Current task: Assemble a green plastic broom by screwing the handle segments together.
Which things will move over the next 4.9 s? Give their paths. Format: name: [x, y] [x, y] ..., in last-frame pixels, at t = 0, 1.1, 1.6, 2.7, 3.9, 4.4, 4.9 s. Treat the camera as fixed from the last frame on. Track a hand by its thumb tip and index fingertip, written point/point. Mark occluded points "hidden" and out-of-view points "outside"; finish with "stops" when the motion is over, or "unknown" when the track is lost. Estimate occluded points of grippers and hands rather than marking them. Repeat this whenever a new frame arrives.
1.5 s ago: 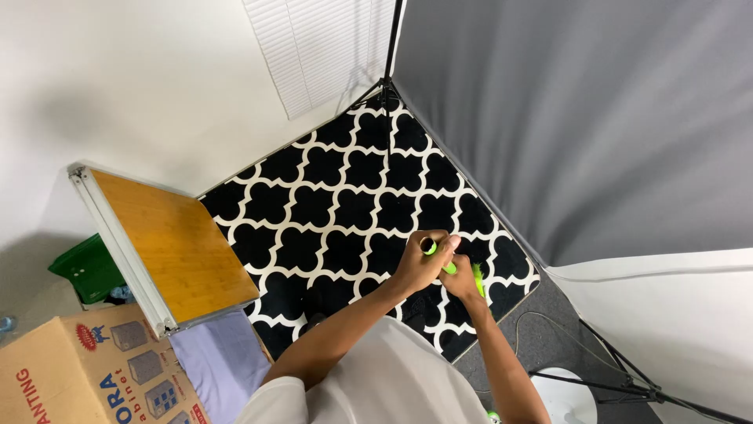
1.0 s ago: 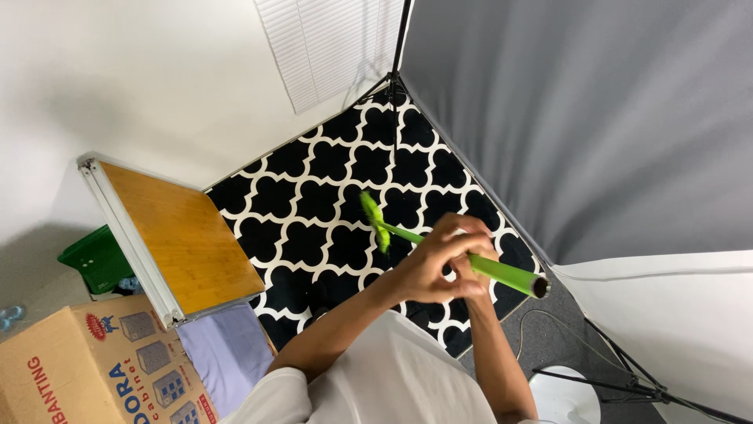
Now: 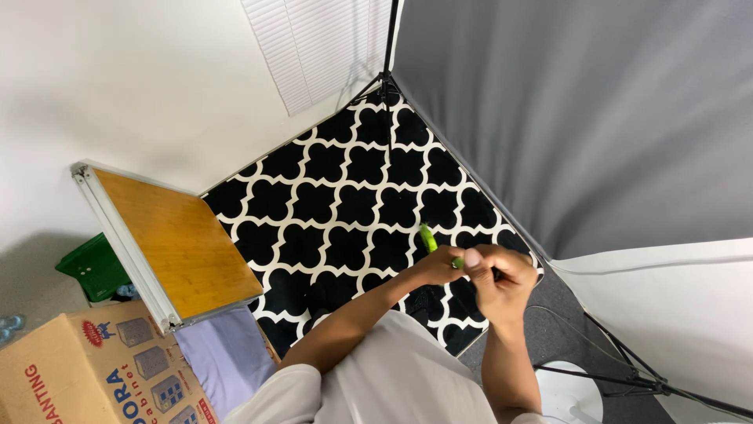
green plastic broom: [453, 260] [382, 251] [421, 254] [426, 248] [449, 262] [457, 260] [420, 273]
left hand: [476, 272]/[464, 269] [429, 261]/[419, 262] [459, 267]/[454, 268] [466, 258]/[459, 257] [481, 277]/[470, 278] [488, 282]/[476, 281] [461, 281]/[450, 286]
right hand: [469, 251]/[473, 273] [456, 232]/[462, 258] [494, 254]/[501, 282] [482, 227]/[476, 254] [523, 249]/[522, 276] [527, 267]/[528, 290] [508, 248]/[510, 278]

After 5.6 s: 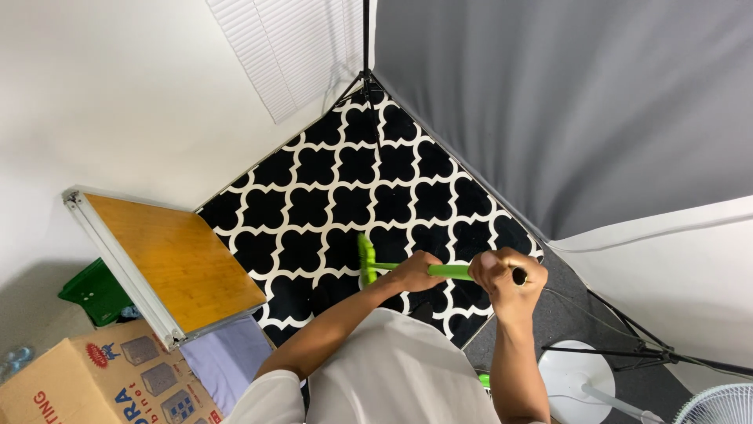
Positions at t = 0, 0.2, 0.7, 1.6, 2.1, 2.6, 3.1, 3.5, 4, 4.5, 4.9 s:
green plastic broom: [405, 269] [354, 250] [345, 237] [350, 226] [330, 225] [436, 237] [351, 241] [343, 247] [454, 250] [360, 232] [308, 222]
left hand: [446, 278]/[436, 280] [402, 259]/[388, 259] [380, 244]/[378, 246] [402, 236]/[390, 238] [368, 231]/[362, 229] [470, 248]/[461, 248] [398, 246]/[382, 251] [385, 249]/[375, 253] [463, 269]/[455, 263] [407, 246]/[396, 248] [344, 226]/[338, 225]
right hand: [491, 255]/[492, 284] [467, 230]/[470, 259] [424, 233]/[420, 255] [461, 217]/[468, 246] [393, 224]/[395, 243] [464, 229]/[483, 249] [444, 225]/[457, 247] [416, 222]/[421, 240] [448, 247]/[449, 258] [460, 217]/[467, 244] [365, 222]/[370, 240]

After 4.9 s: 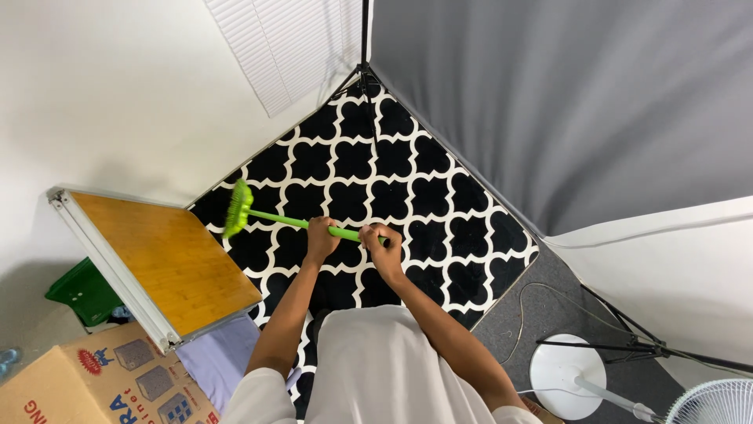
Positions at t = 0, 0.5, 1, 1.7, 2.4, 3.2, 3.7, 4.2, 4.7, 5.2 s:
green plastic broom: [306, 225] [424, 233] [383, 248] [452, 259] [347, 240] [446, 243] [362, 261] [426, 275] [415, 270] [334, 247]
left hand: [342, 228]/[336, 227] [467, 239]/[454, 243] [431, 256]/[411, 260] [469, 274]/[457, 267] [391, 244]/[378, 247] [469, 249]/[459, 250] [410, 262]/[397, 265] [464, 282]/[454, 283] [454, 279]/[444, 278] [371, 247]/[364, 243]
right hand: [366, 226]/[371, 245] [480, 216]/[482, 240] [468, 242]/[479, 270] [448, 272]/[452, 281] [457, 231]/[460, 256] [465, 248]/[471, 262] [478, 243]/[484, 273] [488, 272]/[495, 294] [509, 271]/[519, 302] [429, 237]/[436, 260]

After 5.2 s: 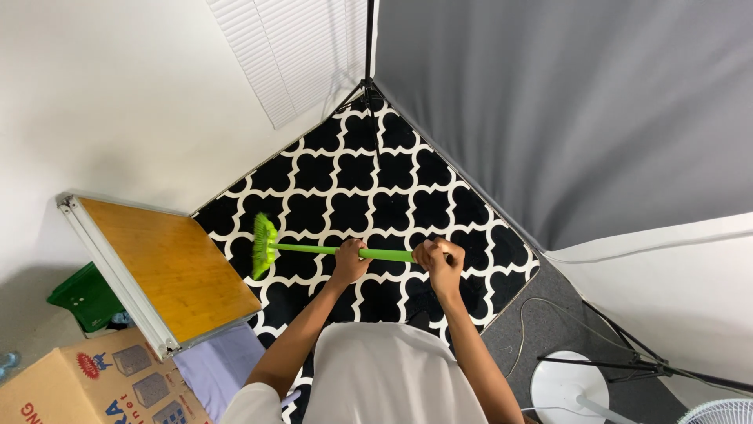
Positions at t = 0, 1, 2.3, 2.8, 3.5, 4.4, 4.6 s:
green plastic broom: [335, 251] [368, 249] [361, 246] [432, 253] [344, 234] [455, 252] [431, 247]
left hand: [372, 253]/[365, 249] [411, 254]/[394, 258] [402, 252]/[389, 259] [469, 266]/[459, 268] [391, 245]/[379, 246] [479, 249]/[473, 245] [466, 253]/[452, 257]
right hand: [428, 241]/[434, 264] [457, 237]/[470, 266] [472, 225]/[481, 252] [492, 237]/[497, 262] [468, 204]/[469, 230] [461, 220]/[467, 237] [479, 226]/[481, 250]

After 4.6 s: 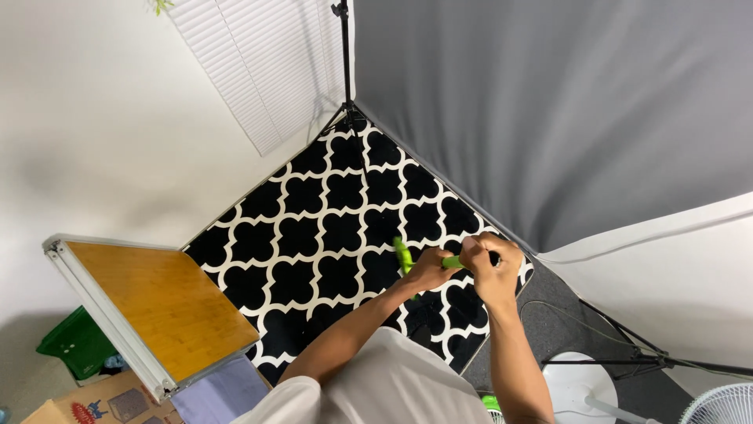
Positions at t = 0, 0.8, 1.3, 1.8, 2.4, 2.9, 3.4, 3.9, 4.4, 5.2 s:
green plastic broom: [426, 264] [407, 256] [404, 270] [404, 288] [405, 277] [333, 284] [431, 275] [337, 261] [434, 258] [341, 292]
left hand: [460, 265]/[448, 271] [446, 262]/[433, 266] [442, 276]/[431, 281] [446, 286]/[438, 292] [446, 283]/[436, 288] [374, 280]/[364, 285] [464, 279]/[451, 285] [377, 260]/[367, 267] [465, 259]/[453, 263] [383, 286]/[372, 293]
right hand: [469, 241]/[474, 264] [468, 241]/[466, 262] [456, 265]/[470, 289] [464, 261]/[472, 282] [477, 270]/[487, 297] [404, 255]/[410, 277] [478, 264]/[482, 287] [426, 244]/[429, 267] [460, 245]/[467, 263] [418, 257]/[424, 279]

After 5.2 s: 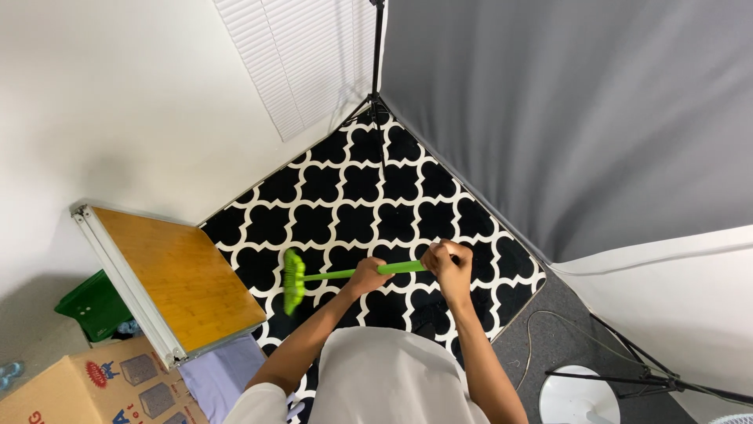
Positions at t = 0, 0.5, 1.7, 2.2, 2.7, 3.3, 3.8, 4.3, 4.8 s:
green plastic broom: [354, 273] [453, 277] [414, 271] [360, 262] [464, 275] [347, 250] [467, 260] [416, 260] [335, 244]
left hand: [395, 273]/[383, 279] [488, 284]/[480, 287] [457, 276]/[442, 280] [399, 267]/[388, 272] [493, 284]/[479, 287] [378, 253]/[370, 258] [502, 271]/[495, 271] [448, 267]/[435, 273] [369, 250]/[363, 253]
right hand: [436, 243]/[440, 265] [491, 262]/[493, 279] [521, 254]/[533, 284] [440, 241]/[447, 264] [518, 272]/[525, 294] [437, 234]/[440, 255] [542, 244]/[551, 270] [514, 262]/[519, 282] [423, 227]/[415, 250]

